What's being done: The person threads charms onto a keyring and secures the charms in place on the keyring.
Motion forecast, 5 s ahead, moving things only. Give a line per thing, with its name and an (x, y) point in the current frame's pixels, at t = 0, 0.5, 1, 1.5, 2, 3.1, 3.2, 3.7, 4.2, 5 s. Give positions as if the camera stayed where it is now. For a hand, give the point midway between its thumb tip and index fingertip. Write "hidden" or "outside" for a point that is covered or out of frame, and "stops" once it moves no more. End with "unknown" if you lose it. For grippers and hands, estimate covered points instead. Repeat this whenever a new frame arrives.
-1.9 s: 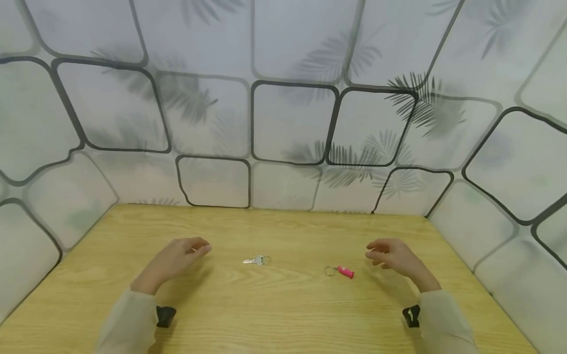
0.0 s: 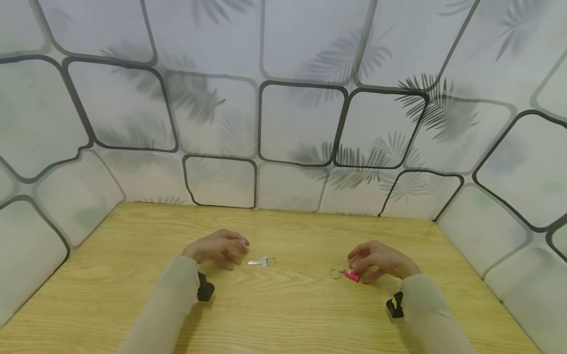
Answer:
left hand: (247, 245) (250, 249) (257, 252) (260, 252) (265, 261) (267, 268) (266, 268) (265, 265) (267, 262) (273, 267)

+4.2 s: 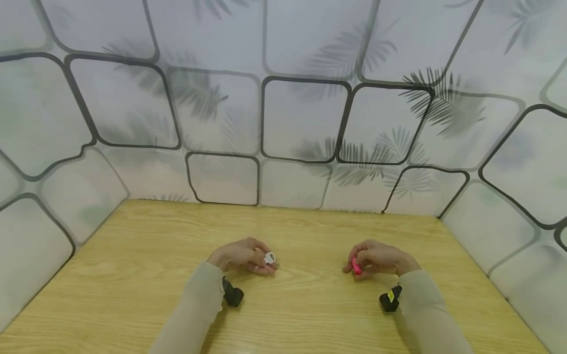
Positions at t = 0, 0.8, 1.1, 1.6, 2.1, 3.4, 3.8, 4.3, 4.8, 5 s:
silver key with small ring: (269, 259) (273, 264) (275, 263) (270, 263) (275, 271) (293, 268) (293, 268) (294, 269) (294, 275) (293, 275)
pink charm with keyring: (356, 266) (363, 266) (365, 269) (365, 271) (355, 276) (338, 279) (333, 280) (329, 280) stops
left hand: (270, 259) (276, 263) (278, 262) (275, 259) (280, 267) (300, 266) (300, 267) (301, 271) stops
right hand: (351, 264) (352, 258) (351, 259) (347, 263) (339, 266) (323, 269) (319, 269) (315, 271) (311, 274) (311, 273)

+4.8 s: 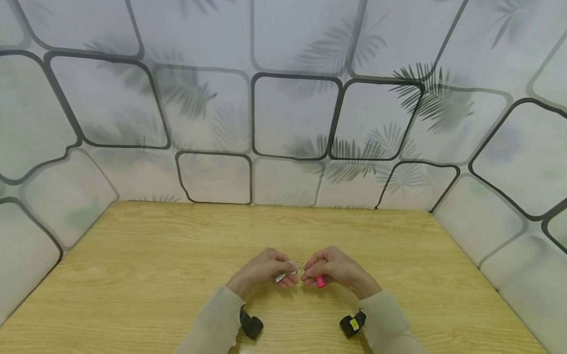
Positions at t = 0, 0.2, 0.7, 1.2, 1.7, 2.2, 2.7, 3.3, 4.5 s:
right hand: (305, 272) (305, 271) (306, 267) (307, 263) (307, 259) (305, 261) (305, 263) (307, 269) (304, 263)

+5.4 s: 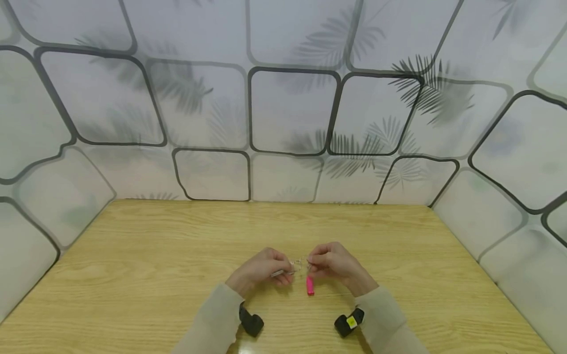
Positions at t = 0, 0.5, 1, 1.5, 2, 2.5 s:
silver key with small ring: (284, 271) (285, 273) (285, 271) (286, 274) (285, 258) (277, 250)
pink charm with keyring: (310, 284) (308, 281) (309, 278) (307, 276) (310, 279) (316, 254)
left hand: (293, 272) (293, 272) (294, 272) (294, 273) (290, 262) (277, 251)

